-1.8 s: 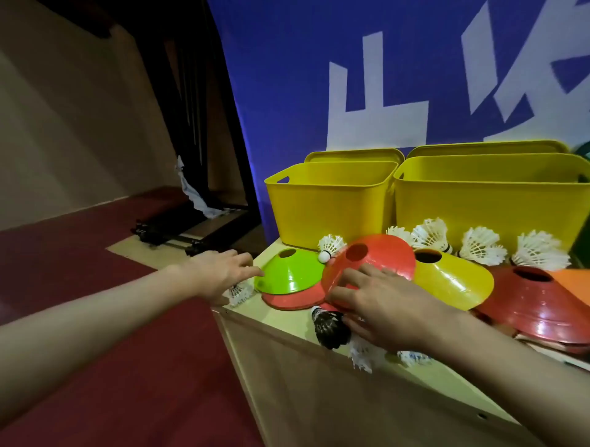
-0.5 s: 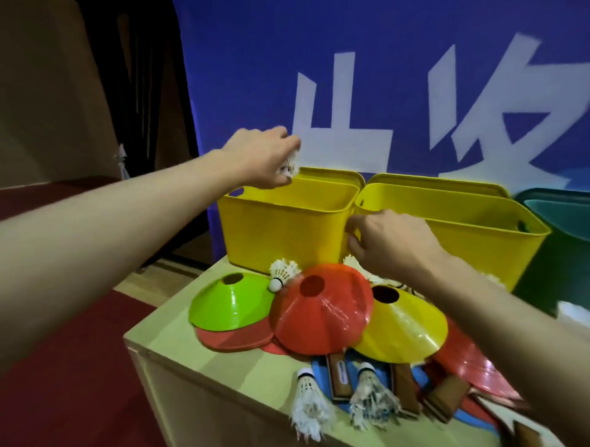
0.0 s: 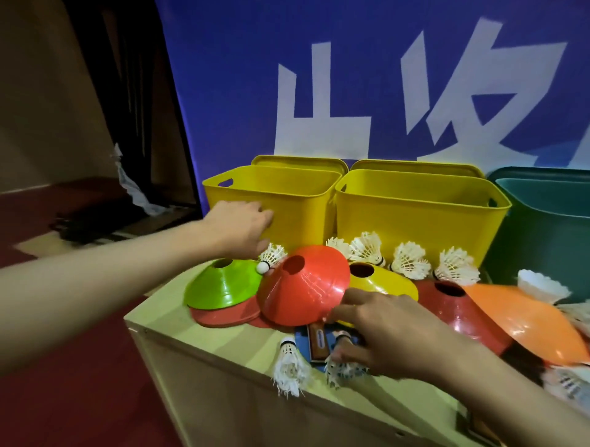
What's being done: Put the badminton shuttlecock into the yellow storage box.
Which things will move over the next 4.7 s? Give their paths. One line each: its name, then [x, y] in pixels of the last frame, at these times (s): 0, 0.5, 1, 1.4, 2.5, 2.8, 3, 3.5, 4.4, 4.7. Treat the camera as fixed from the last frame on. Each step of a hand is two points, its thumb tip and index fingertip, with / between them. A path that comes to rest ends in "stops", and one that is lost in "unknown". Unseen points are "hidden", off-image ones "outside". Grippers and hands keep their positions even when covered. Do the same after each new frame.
worn greyish shuttlecock: [342, 363] [344, 363] [337, 270] [312, 210] hidden hidden hidden hidden hidden hidden
white shuttlecock: [271, 257] [276, 254] [276, 245] [247, 213] hidden hidden hidden hidden hidden hidden
frayed white shuttlecock: [289, 367] [289, 367] [289, 367] [289, 367] [289, 367] [289, 367] [289, 367] [291, 369] [312, 319] [295, 205]
white shuttlecock: [367, 249] [367, 249] [367, 249] [367, 249] [367, 249] [367, 249] [367, 249] [362, 243] [368, 245] [359, 230]
left hand: [268, 238]/[265, 220] [275, 260]/[262, 245] [260, 245]/[279, 219] [232, 222]/[256, 193] [304, 236]/[317, 186] [291, 315]/[332, 253] [272, 344]/[334, 278] [282, 353]/[334, 334] [296, 320]/[305, 295] [282, 216]/[281, 194]
right hand: [327, 352]/[324, 315] [363, 353]/[353, 346] [349, 261]/[342, 254] [312, 197]/[319, 195] [381, 240]/[361, 198] [391, 258]/[368, 241] [378, 256]/[364, 245] [378, 255]/[377, 254] [388, 256]/[387, 249] [379, 245]/[379, 238]

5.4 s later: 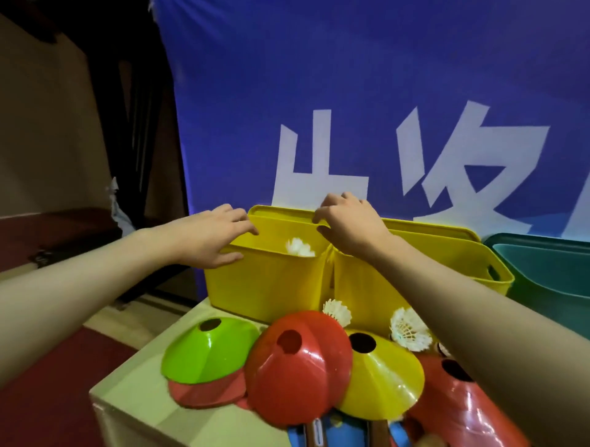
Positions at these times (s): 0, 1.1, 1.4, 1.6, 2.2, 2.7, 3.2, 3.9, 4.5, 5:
white shuttlecock: [336, 313] [346, 318] [343, 319] [340, 316] [337, 275] hidden hidden hidden hidden hidden
white shuttlecock: [410, 329] [397, 322] [395, 318] [394, 315] [389, 289] [338, 238] hidden hidden hidden hidden
white shuttlecock: [443, 348] [443, 348] [443, 348] [443, 348] [443, 348] [443, 348] [443, 348] [443, 348] [465, 342] [425, 275]
white shuttlecock: outside outside outside outside outside outside outside outside outside [528, 396]
left hand: [245, 257]/[259, 230] [358, 324]/[338, 306] [345, 321]/[336, 302] [338, 311]/[336, 300] [331, 258]/[328, 249] [282, 237]/[291, 222] [244, 302]/[258, 288] [442, 341]/[463, 318] [460, 354]/[457, 345] [410, 287]/[409, 278]
right hand: [316, 227]/[312, 215] [416, 345]/[416, 340] [414, 337]/[415, 336] [414, 333]/[414, 333] [412, 302]/[407, 296] [358, 248]/[353, 241] [307, 255]/[302, 234] outside outside [539, 373]/[545, 371]

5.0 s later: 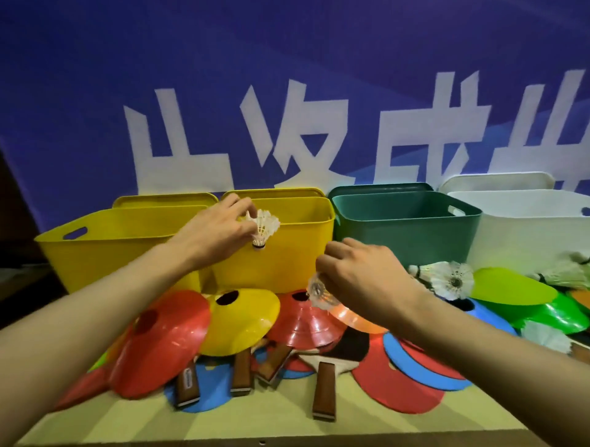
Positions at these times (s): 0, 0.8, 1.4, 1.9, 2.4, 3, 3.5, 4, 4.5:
white shuttlecock: [263, 228] [133, 213] hidden hidden hidden hidden hidden hidden hidden
white shuttlecock: [361, 276] [361, 276] [361, 276] [365, 276] [370, 262] [220, 248] [110, 208] hidden hidden
white shuttlecock: hidden hidden [405, 310] [416, 304] [420, 284] [251, 258] [142, 228] hidden hidden
left hand: [251, 240]/[250, 233] [127, 213]/[128, 189] [328, 278]/[341, 236] [360, 284]/[354, 277] [375, 253]/[367, 251] [212, 245]/[210, 240] [102, 201]/[100, 197] [235, 241]/[236, 211] [381, 265]/[383, 243]
right hand: [324, 275]/[328, 272] [196, 218]/[199, 218] [409, 263]/[409, 252] [411, 291]/[420, 282] [411, 277]/[422, 279] [261, 256]/[271, 258] [161, 207]/[168, 196] [351, 239]/[354, 229] [452, 277]/[451, 258]

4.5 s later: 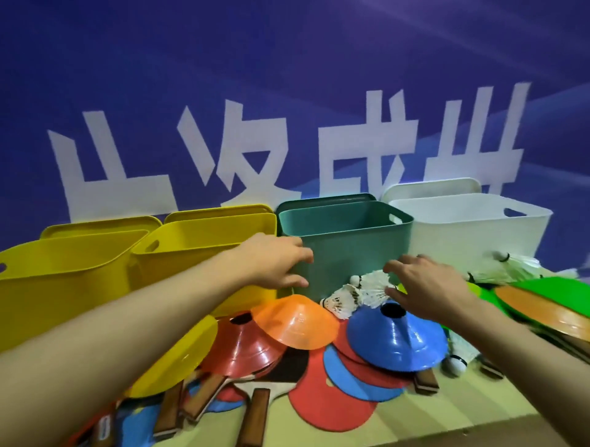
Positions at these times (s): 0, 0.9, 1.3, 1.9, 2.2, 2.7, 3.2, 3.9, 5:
white shuttlecock: [340, 302] [349, 294] [271, 260] outside [39, 252] hidden hidden hidden hidden
white shuttlecock: [374, 288] [382, 278] [324, 257] [73, 204] hidden hidden hidden hidden hidden
white shuttlecock: hidden hidden [350, 297] [350, 297] [350, 297] [350, 297] [357, 295] [345, 278] [18, 243]
white shuttlecock: [359, 281] [359, 281] [359, 281] [359, 281] [359, 281] [359, 281] [359, 281] [370, 258] hidden
left hand: [312, 281]/[315, 258] [345, 290]/[340, 284] [266, 273]/[261, 264] outside [53, 259]/[46, 239] [242, 272]/[241, 244] [354, 297]/[345, 293] [341, 304]/[351, 289] [43, 286]/[56, 243]
right hand: [380, 286]/[380, 268] [399, 291]/[404, 285] [336, 277]/[338, 266] [61, 224]/[81, 216] [126, 255]/[126, 247] [335, 273]/[328, 262] [390, 274]/[385, 266] [380, 267]/[369, 254] [101, 264]/[89, 255]

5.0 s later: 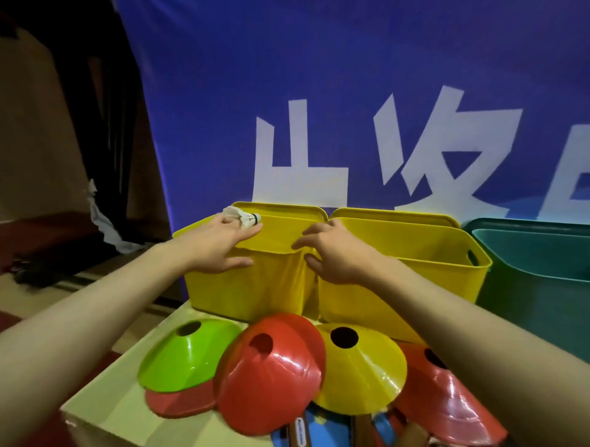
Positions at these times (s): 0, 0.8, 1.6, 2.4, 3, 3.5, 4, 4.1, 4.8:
white shuttlecock: outside outside outside outside [366, 315] [208, 259] hidden hidden hidden
white shuttlecock: outside outside outside outside [489, 335] [281, 216] hidden hidden hidden
left hand: [253, 262]/[263, 223] outside outside outside [387, 324]/[367, 305] [209, 262]/[203, 253] [325, 239]/[321, 201] [380, 266]/[375, 224] outside
right hand: [304, 254]/[291, 241] outside outside outside [478, 356]/[481, 327] [268, 208]/[280, 199] [463, 280]/[472, 295] outside unknown

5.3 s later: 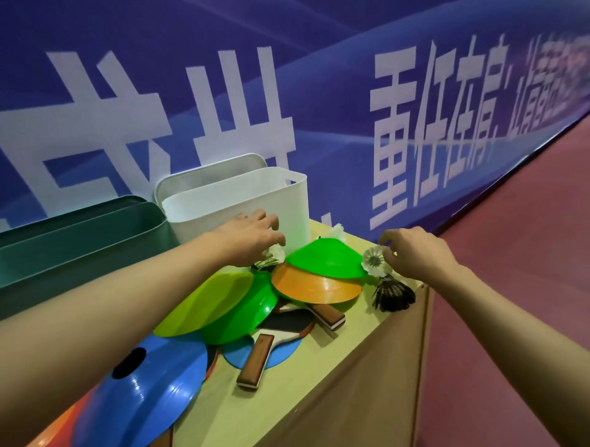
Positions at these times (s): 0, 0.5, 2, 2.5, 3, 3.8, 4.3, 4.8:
white shuttlecock: [270, 258] [275, 246] hidden hidden hidden hidden hidden hidden
white shuttlecock: [375, 261] [373, 231] hidden hidden hidden hidden hidden hidden
black shuttlecock: [393, 293] [393, 293] hidden hidden hidden [394, 293] [386, 295] [371, 287]
white shuttlecock: [335, 232] [335, 232] [335, 232] [335, 232] [335, 232] [335, 232] [334, 230] [278, 228]
left hand: [272, 253]/[287, 239] [265, 249]/[272, 237] unknown
right hand: [384, 247]/[381, 240] [384, 221]/[384, 220] outside outside [300, 310]/[312, 268] [405, 287]/[397, 269] [407, 281]/[395, 253] [377, 275]/[364, 239]

